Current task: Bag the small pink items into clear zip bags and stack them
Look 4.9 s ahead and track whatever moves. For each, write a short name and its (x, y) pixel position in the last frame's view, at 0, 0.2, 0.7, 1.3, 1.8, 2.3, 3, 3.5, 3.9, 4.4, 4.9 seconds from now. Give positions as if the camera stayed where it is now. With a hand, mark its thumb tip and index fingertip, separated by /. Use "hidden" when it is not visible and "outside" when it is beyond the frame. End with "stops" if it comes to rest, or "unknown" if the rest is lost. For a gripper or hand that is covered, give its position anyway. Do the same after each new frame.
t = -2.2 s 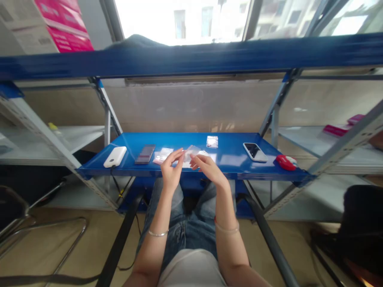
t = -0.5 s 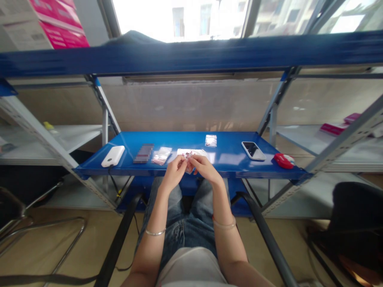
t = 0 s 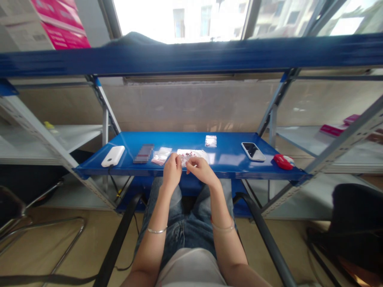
clear zip bag: (184, 162) (182, 157) (181, 152) (187, 168) (185, 170) (182, 163) (184, 168) stops
pinch of small pink items: hidden hidden hidden hidden hidden hidden hidden hidden (194, 160) (194, 154) (186, 155)
left hand: (180, 157)/(181, 161) (179, 155)/(179, 158) (186, 157)/(186, 159) (193, 178)/(193, 159) (195, 178)/(194, 161) (188, 167)/(186, 156) (189, 168)/(187, 161) (191, 170)/(190, 163) (189, 166)/(186, 161) (189, 166)/(187, 158) (189, 166)/(188, 157)
right hand: (187, 164)/(188, 171) (185, 161)/(187, 166) (185, 159)/(183, 158) (185, 173)/(183, 166) (189, 172)/(187, 167) (197, 158)/(194, 156) (195, 162)/(195, 162) (190, 158)/(190, 159) (194, 162)/(194, 161) (195, 153)/(196, 155) (188, 155)/(189, 156)

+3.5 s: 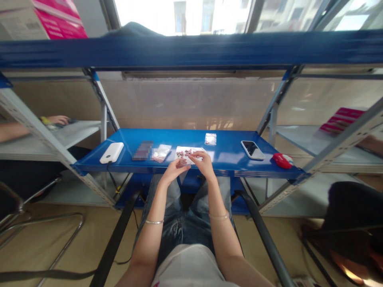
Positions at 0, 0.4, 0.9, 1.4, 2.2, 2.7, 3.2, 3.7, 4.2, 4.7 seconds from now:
pinch of small pink items: hidden (193, 158) (194, 151) (186, 153) hidden hidden hidden hidden hidden hidden
right hand: (189, 156)/(189, 157) (193, 160)/(193, 158) (194, 151)/(196, 153) (188, 152)/(188, 153) (200, 159)/(199, 156) (200, 158)/(199, 156) (191, 154)/(191, 151) (201, 157)/(199, 154) (201, 156)/(200, 155) (189, 151)/(191, 152)

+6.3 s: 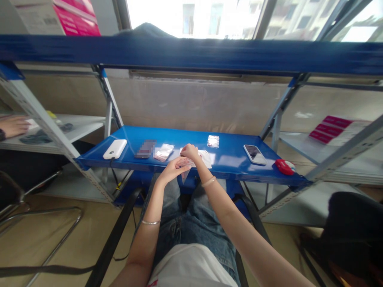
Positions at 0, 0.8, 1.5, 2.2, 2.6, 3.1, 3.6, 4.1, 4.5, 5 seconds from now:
clear zip bag: (184, 171) (184, 169) (181, 166) (182, 163) (182, 164) (184, 166) (184, 166) (179, 163) (173, 161) (172, 162)
pinch of small pink items: hidden hidden (189, 158) (194, 147) (193, 150) (186, 157) hidden hidden hidden hidden
left hand: (191, 167)/(190, 160) (189, 163)/(187, 157) (185, 162)/(183, 156) (186, 164)/(185, 153) (186, 164)/(184, 154) (189, 165)/(187, 154) (188, 164)/(187, 154) (184, 162)/(182, 154) (178, 160)/(175, 151) (176, 160)/(174, 152)
right hand: (183, 154)/(183, 153) (183, 156)/(184, 158) (187, 159)/(188, 159) (194, 146)/(194, 147) (194, 150)/(194, 151) (186, 157)/(187, 157) (191, 153)/(191, 154) (194, 162)/(194, 161) (181, 157)/(183, 156) (181, 154)/(182, 154)

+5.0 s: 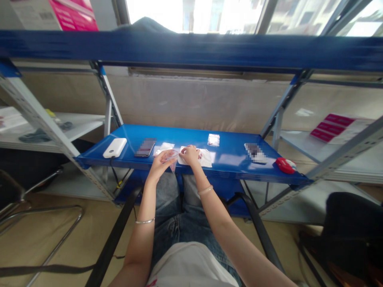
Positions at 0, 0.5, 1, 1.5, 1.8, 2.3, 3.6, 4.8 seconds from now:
clear zip bag: (172, 161) (173, 160) (173, 160) (181, 165) (181, 166) (183, 165) (185, 160) (189, 160)
left hand: (176, 159)/(174, 151) (177, 158)/(174, 151) (178, 158)/(176, 151) (185, 156)/(189, 157) (180, 152)/(189, 150) (182, 151)/(187, 151) (180, 152)/(179, 154) (185, 155)/(184, 154)
right hand: (181, 152)/(182, 153) (183, 155)/(185, 155) (185, 149)/(185, 150) (186, 152)/(184, 153) (189, 153)/(186, 151) (189, 154)/(189, 157) (192, 154)/(191, 156) (192, 155)/(191, 154)

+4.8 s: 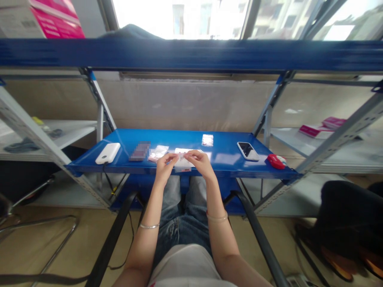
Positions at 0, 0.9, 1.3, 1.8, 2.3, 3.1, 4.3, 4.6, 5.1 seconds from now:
clear zip bag: (183, 162) (183, 164) (184, 164) (184, 163) (184, 163) (180, 163) (205, 140) stops
left hand: (179, 157)/(178, 156) (181, 158)/(181, 157) (181, 157)/(180, 156) (182, 156)/(182, 156) (181, 155)/(181, 156) (174, 153)/(175, 155) (181, 167)/(182, 164) (180, 167)/(182, 165) (166, 159)/(166, 154)
right hand: (186, 156)/(185, 156) (185, 157)/(184, 157) (184, 156)/(184, 157) (183, 157)/(184, 158) (186, 155)/(185, 155) (189, 155)/(183, 153) (212, 143)/(210, 137) (210, 143)/(208, 143) (210, 142)/(208, 139)

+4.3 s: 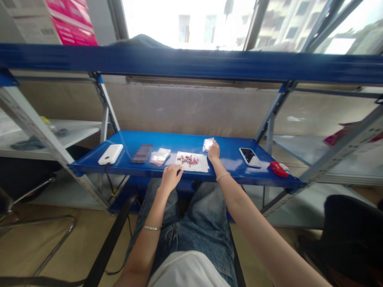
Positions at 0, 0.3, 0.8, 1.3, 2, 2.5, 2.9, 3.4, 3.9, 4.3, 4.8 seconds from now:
clear zip bag: (161, 156) (161, 156) (162, 155) (161, 161) (173, 155) (179, 156) (184, 162) (185, 168) (185, 167) (181, 164) (182, 160)
left hand: (182, 171)/(184, 169) (182, 172)/(183, 169) (167, 163)/(168, 157) (163, 164)/(164, 162) (167, 155)/(164, 150) (171, 156)/(170, 152) (183, 161)/(184, 158) (186, 164)/(185, 167) (186, 165)/(187, 168) (178, 161)/(179, 162) (183, 162)/(184, 163)
right hand: (214, 148)/(212, 142) (212, 148)/(209, 148) (212, 148)/(210, 145) (215, 148)/(212, 143) (178, 158)/(175, 155) (178, 161)/(176, 161) (185, 157)/(186, 161) (185, 160)/(187, 167) (187, 164)/(189, 169) (184, 167)/(188, 170) (185, 163)/(183, 160)

